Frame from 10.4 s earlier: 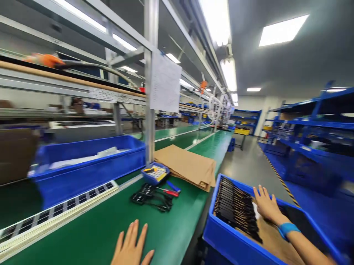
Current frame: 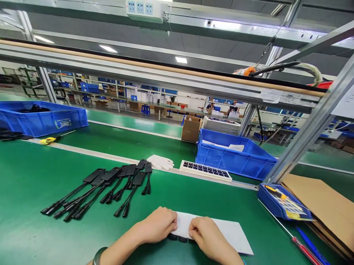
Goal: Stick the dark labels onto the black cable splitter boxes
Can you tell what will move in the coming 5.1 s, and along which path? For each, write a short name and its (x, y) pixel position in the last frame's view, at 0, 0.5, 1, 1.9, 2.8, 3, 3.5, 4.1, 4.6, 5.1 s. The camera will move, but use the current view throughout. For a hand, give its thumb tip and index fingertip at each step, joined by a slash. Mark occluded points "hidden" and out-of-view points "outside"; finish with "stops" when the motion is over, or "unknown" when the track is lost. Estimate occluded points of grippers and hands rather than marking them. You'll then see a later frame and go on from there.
white backing sheet of dark labels: (209, 231) (195, 225) (182, 220) (170, 223) (168, 223) (170, 224) (170, 224) (170, 223) (168, 225) (163, 226)

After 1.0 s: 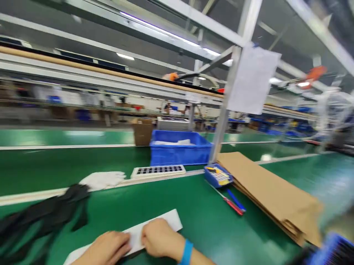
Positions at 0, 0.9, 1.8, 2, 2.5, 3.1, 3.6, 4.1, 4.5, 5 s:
white backing sheet of dark labels: (134, 237) (114, 251) (111, 253) (114, 253) (114, 252) (114, 253) (112, 255) (103, 262) (114, 249) (120, 246)
right hand: (143, 245)/(143, 245) (147, 238)/(148, 249) (156, 233)/(158, 240) (158, 239)/(158, 245) (159, 239)/(158, 244) (158, 240)/(156, 247) (157, 231)/(156, 240) (156, 229)/(156, 232) (155, 232)/(155, 234) (155, 227)/(158, 229)

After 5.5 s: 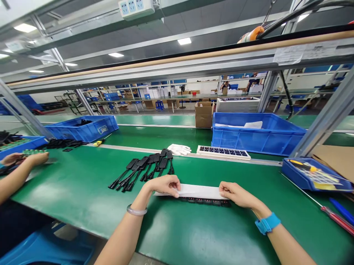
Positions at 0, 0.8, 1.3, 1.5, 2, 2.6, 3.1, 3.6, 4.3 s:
white backing sheet of dark labels: (194, 192) (197, 190) (205, 177) (205, 176) (204, 168) stops
black cable splitter box: (169, 155) (169, 155) (169, 155) (169, 155) (169, 155) (168, 154) (180, 150) (206, 186) (212, 192)
dark label: hidden hidden (235, 183) (235, 183) (255, 166) (238, 167) (233, 171) (221, 182) (213, 190)
left hand: (179, 194)/(180, 191) (171, 186)/(171, 186) (179, 170)/(176, 159) (179, 171)/(175, 161) (175, 163)/(172, 156) (170, 157)/(167, 152) (182, 156)/(179, 149) (213, 188)/(209, 183) (219, 206)/(218, 186)
right hand: (221, 192)/(224, 195) (223, 190)/(227, 193) (234, 173)/(235, 175) (236, 170)/(235, 172) (263, 166)/(264, 168) (246, 166)/(245, 167) (240, 168)/(240, 170) (227, 175)/(228, 177) (216, 182)/(218, 183)

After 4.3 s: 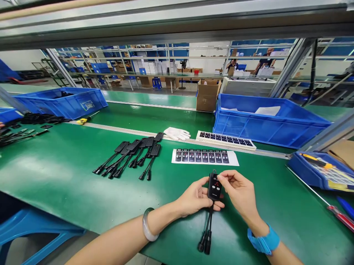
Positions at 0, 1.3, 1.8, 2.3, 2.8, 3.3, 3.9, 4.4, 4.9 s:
white backing sheet of dark labels: (205, 157) (205, 157) (205, 157) (205, 157) (205, 157) (209, 165) stops
black cable splitter box: (213, 188) (215, 188) (209, 182) (209, 179) (264, 171) (273, 178) stops
black cable splitter box: (155, 150) (155, 150) (155, 150) (155, 150) (155, 150) (155, 150) (159, 152) (197, 169) (211, 183)
dark label: (215, 187) (216, 188) (209, 181) (208, 177) (241, 177) (273, 177) stops
dark label: (225, 157) (225, 157) (225, 157) (225, 157) (225, 157) (232, 169) (233, 164) (224, 171) (219, 183)
left hand: (220, 205)/(219, 180) (220, 202)/(220, 181) (206, 175)/(214, 177) (210, 177)/(212, 172) (208, 184)/(207, 167) (207, 185)/(210, 173) (162, 155)/(161, 152) (204, 174)/(202, 169) (216, 198)/(213, 179)
right hand: (219, 177)/(220, 177) (217, 176)/(220, 173) (203, 192)/(207, 169) (209, 180)/(208, 164) (259, 175)/(258, 162) (241, 161)/(239, 162) (242, 162)/(240, 162) (234, 166)/(233, 168) (224, 172)/(225, 174)

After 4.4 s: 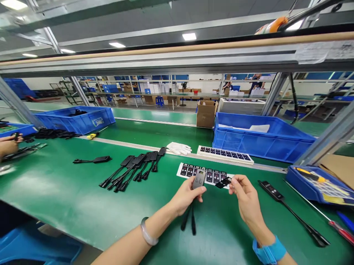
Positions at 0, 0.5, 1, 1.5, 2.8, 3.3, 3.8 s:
black cable splitter box: (199, 180) (212, 194) (215, 197) (215, 197) (209, 193) (250, 183) (265, 191)
dark label: (223, 183) (219, 192) (216, 196) (216, 196) (209, 190) (248, 182) (265, 191)
dark label: (223, 177) (223, 177) (223, 177) (223, 177) (223, 177) (223, 177) (226, 184)
left hand: (206, 186)/(203, 182) (217, 210)/(215, 191) (220, 212)/(218, 194) (221, 211)/(218, 194) (213, 192)/(210, 190) (206, 193)/(206, 180) (204, 195)/(205, 185)
right hand: (233, 178)/(232, 181) (224, 184)/(225, 186) (217, 187)/(220, 190) (217, 187)/(220, 190) (211, 191)/(207, 181) (250, 188)/(247, 178) (229, 177)/(227, 177)

